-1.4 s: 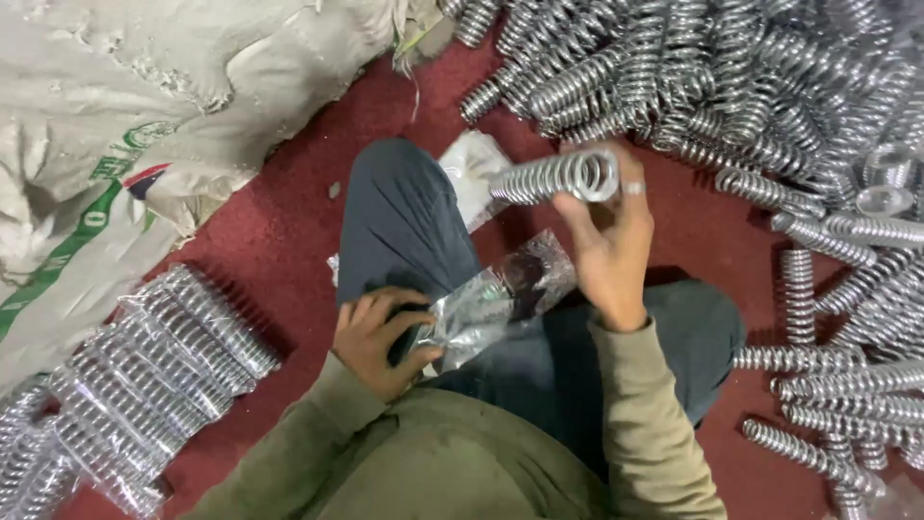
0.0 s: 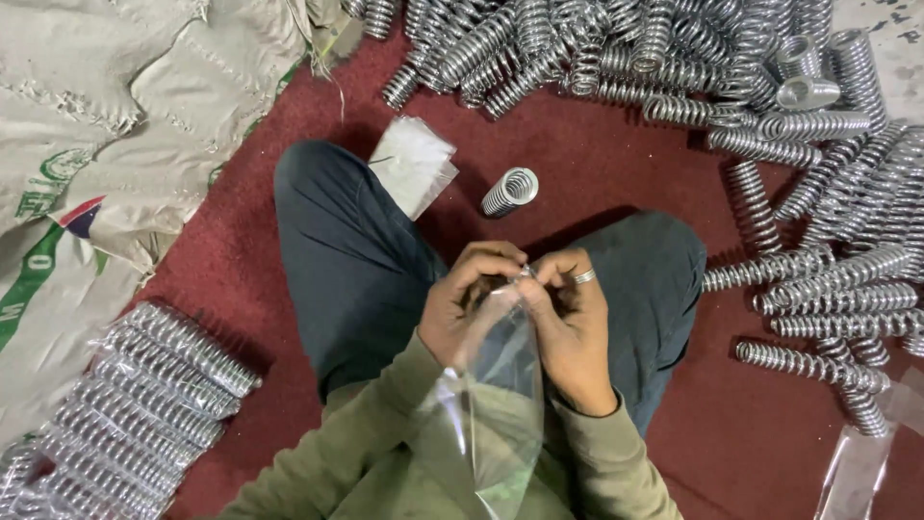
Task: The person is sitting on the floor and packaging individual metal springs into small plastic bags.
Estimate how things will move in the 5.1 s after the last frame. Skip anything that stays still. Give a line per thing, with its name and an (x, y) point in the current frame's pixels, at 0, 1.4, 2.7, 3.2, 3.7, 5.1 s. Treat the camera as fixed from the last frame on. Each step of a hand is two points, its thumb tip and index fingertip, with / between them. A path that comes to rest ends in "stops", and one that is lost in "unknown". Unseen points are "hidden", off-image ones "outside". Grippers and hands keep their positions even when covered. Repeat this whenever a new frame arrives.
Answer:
steel coil spring: (510, 191) (501, 215) (498, 247) (192, 270) (185, 299) (185, 299)
steel coil spring: hidden hidden hidden hidden (554, 101) (514, 216)
clear plastic bag: (491, 390) (496, 223) (498, 246) (188, 267) (185, 299) (185, 299)
left hand: (514, 296)/(519, 277) (456, 193)/(458, 195) (514, 307)/(493, 241) (248, 315)/(163, 284) (400, 155)/(370, 157) (471, 239)/(458, 216)
right hand: (529, 277)/(541, 279) (503, 187)/(502, 194) (521, 261)/(511, 236) (510, 131)/(522, 117) (536, 131)/(562, 134) (483, 218)/(526, 176)

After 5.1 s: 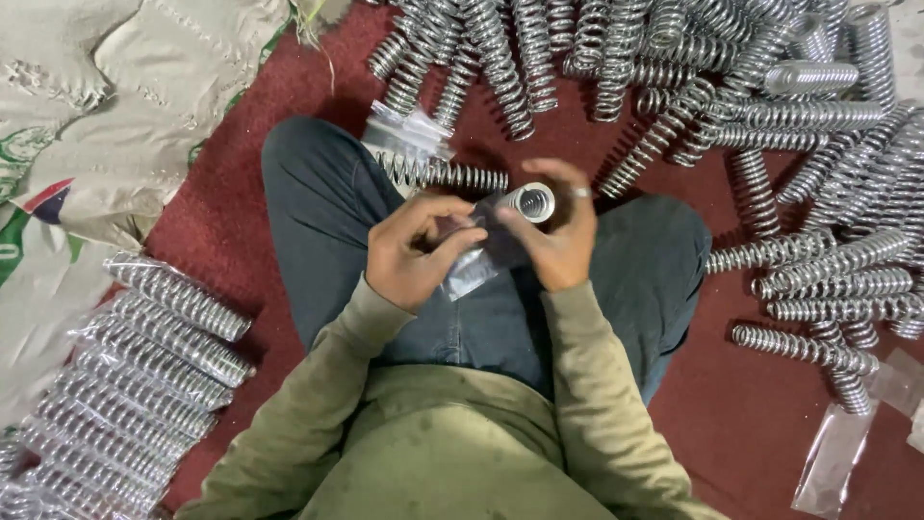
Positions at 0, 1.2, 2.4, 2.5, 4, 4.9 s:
steel coil spring: (525, 205) (516, 199) (532, 256) (529, 245) (201, 277) (201, 277)
steel coil spring: (440, 173) (440, 173) (440, 173) (440, 173) (440, 173) (514, 193)
clear plastic bag: (479, 253) (488, 205) (529, 253) (526, 242) (201, 277) (201, 277)
clear plastic bag: hidden hidden hidden hidden (496, 236) (502, 208)
left hand: (481, 230)/(469, 207) (468, 208)/(469, 187) (565, 301)/(569, 242) (543, 301)/(518, 226) (442, 128)/(444, 109) (474, 162)/(476, 174)
right hand: (494, 208)/(539, 163) (528, 195)/(531, 202) (551, 268)/(550, 231) (561, 261)/(549, 240) (480, 203)/(522, 120) (530, 180)/(529, 177)

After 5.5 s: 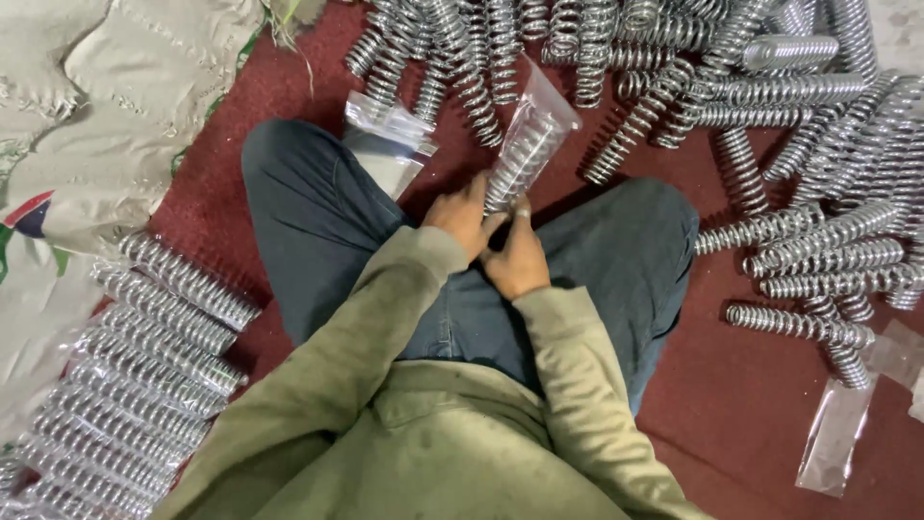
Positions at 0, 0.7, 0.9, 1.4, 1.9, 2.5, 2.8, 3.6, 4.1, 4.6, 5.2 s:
steel coil spring: (521, 156) (493, 227) (396, 222) (161, 264) (139, 317) stops
steel coil spring: (469, 79) (469, 79) (469, 79) (461, 74) (485, 174) (486, 177) (486, 177) (480, 199) (471, 206) (441, 216) (81, 357)
clear plastic bag: (530, 137) (482, 223) (375, 209) (159, 264) (139, 317) stops
clear plastic bag: hidden hidden hidden hidden hidden (467, 345) (462, 324) (467, 206) (470, 206) (438, 213) (81, 357)
left hand: (500, 216)/(485, 177) (551, 285)/(545, 233) (432, 254)/(380, 211) (217, 267)/(153, 235) (335, 108)/(327, 98) (453, 263)/(473, 240) (445, 222)/(469, 266) (477, 218)/(465, 203) (499, 218)/(505, 162) (424, 247)/(387, 206) (170, 297)/(99, 285)
right hand: (472, 241)/(515, 191) (532, 243)/(528, 204) (458, 278)/(432, 230) (455, 118)/(487, 91) (465, 171)/(492, 157) (493, 235)/(500, 214) (498, 249)/(498, 267) (486, 216)/(483, 189) (467, 229)/(480, 236) (473, 242)/(455, 210) (501, 67)/(492, 32)

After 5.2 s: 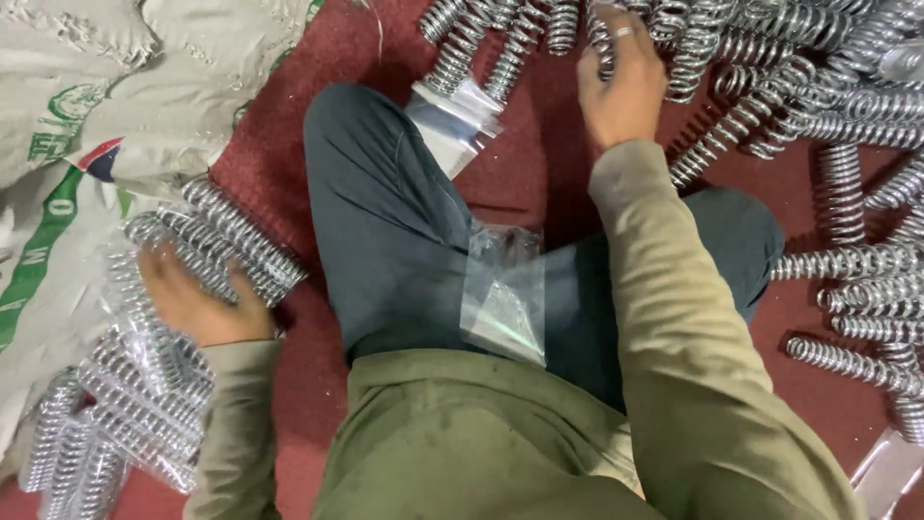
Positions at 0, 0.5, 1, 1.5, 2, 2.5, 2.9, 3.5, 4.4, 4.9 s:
steel coil spring: (144, 311) (151, 328) (151, 328) (151, 328) (151, 328) (151, 328) (151, 328) hidden hidden hidden
steel coil spring: (603, 40) (581, 155) (582, 162) (582, 162) (551, 175) (558, 226) (558, 255) (134, 278) hidden hidden
steel coil spring: (736, 127) (736, 127) (736, 127) (736, 127) (736, 127) (736, 127) (736, 127) (682, 167) (591, 174) (590, 163)
clear plastic bag: (144, 311) (151, 328) (151, 328) (151, 328) (151, 328) (151, 328) (151, 328) hidden hidden hidden
clear plastic bag: (504, 293) (527, 222) (535, 351) (561, 216) (516, 164) (560, 218) (553, 249) (132, 275) hidden hidden
left hand: (228, 259)/(163, 239) (520, 211)/(500, 194) (581, 293)/(577, 260) (562, 130)/(570, 139) (561, 186)/(534, 164) (564, 229)/(568, 178) (576, 301)/(555, 230) (193, 302)/(89, 290) (364, 150)/(333, 116) (391, 83)/(398, 64)
right hand: (598, 51)/(596, 10) (527, 150)/(571, 118) (576, 261)/(593, 265) (620, 141)/(617, 152) (566, 195)/(563, 155) (561, 241)/(556, 234) (569, 264)/(566, 245) (690, 119)/(676, 118) (552, 191)/(570, 164) (546, 182)/(587, 137)

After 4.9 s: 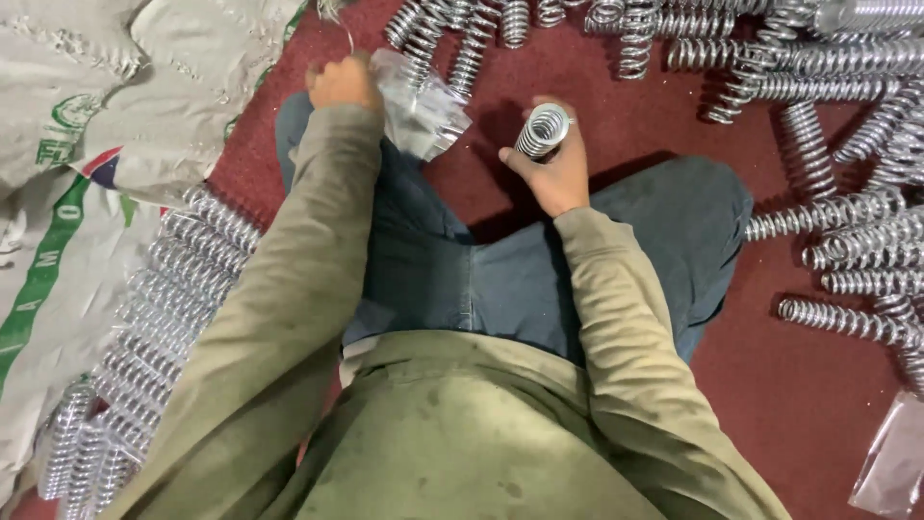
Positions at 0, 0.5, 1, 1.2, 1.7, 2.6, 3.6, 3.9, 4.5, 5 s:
steel coil spring: (541, 131) (542, 132) (542, 132) (542, 132) (542, 165) (518, 191) hidden hidden hidden hidden
steel coil spring: (637, 39) (637, 39) (637, 39) (637, 39) (637, 39) (637, 39) (642, 27) (519, 118) (499, 135) (499, 135)
clear plastic bag: (411, 101) (492, 255) (515, 232) (543, 190) (532, 152) (517, 193) hidden hidden hidden hidden
clear plastic bag: hidden hidden hidden (511, 242) (511, 242) (511, 242) (562, 139) (526, 220) (382, 172) (446, 291)
left hand: (364, 87)/(370, 71) (471, 178)/(483, 208) (508, 133)/(522, 147) (523, 117)/(527, 126) (536, 172)/(522, 147) (558, 257)/(524, 160) (568, 228)/(572, 187) (526, 265)/(492, 271) (266, 165)/(266, 152) (507, 231)/(517, 241)
right hand: (503, 153)/(534, 106) (558, 156)/(552, 152) (554, 153)/(555, 161) (565, 111)/(555, 117) (533, 190)/(549, 158) (548, 210)/(540, 188) (634, 58)/(662, 10) (498, 118)/(530, 96) (564, 222)/(562, 223) (545, 187)/(540, 206)

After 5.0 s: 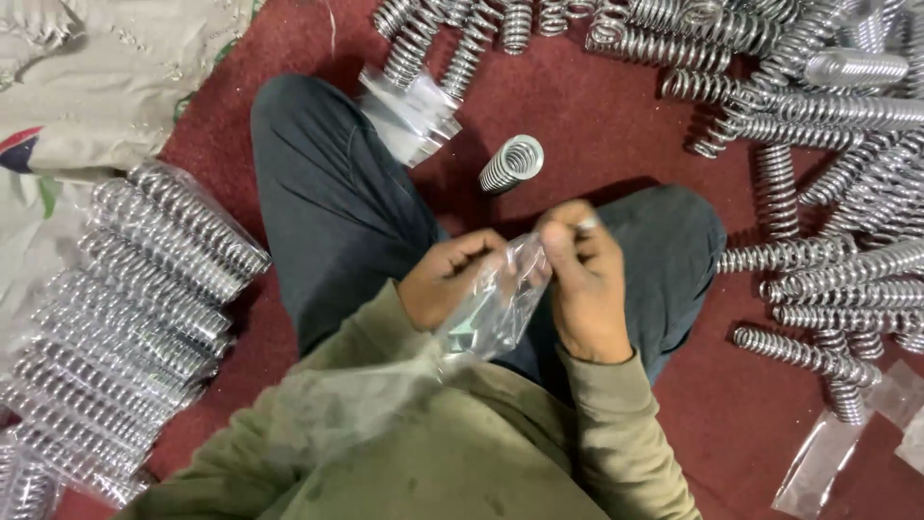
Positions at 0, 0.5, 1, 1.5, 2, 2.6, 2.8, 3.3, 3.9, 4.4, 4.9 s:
steel coil spring: (511, 163) (511, 163) (514, 154) (494, 234) (285, 199) (170, 222) stops
steel coil spring: (469, 51) (469, 51) (469, 51) (469, 51) (469, 51) (484, 40) (567, 62) (536, 164) stops
clear plastic bag: (448, 332) (456, 133) (529, 130) (500, 219) (293, 181) (170, 222) stops
clear plastic bag: hidden hidden hidden hidden hidden hidden hidden (414, 55) (518, 314) (490, 273) (518, 184)
left hand: (504, 256)/(512, 265) (483, 160)/(467, 145) (505, 198)/(494, 158) (548, 237)/(528, 214) (349, 230)/(236, 166) (347, 123)/(318, 86) (392, 89)/(356, 39) (377, 24)/(398, 14) (538, 250)/(549, 224) (507, 175)/(518, 194) (485, 170)/(482, 124)
right hand: (555, 222)/(546, 238) (514, 155)/(520, 162) (489, 221)/(506, 192) (504, 243)/(504, 245) (374, 308)/(345, 234) (447, 78)/(467, 68) (510, 127)/(539, 105) (505, 171)/(577, 104) (571, 241)/(555, 257) (550, 207)/(547, 216) (544, 179)/(550, 149)

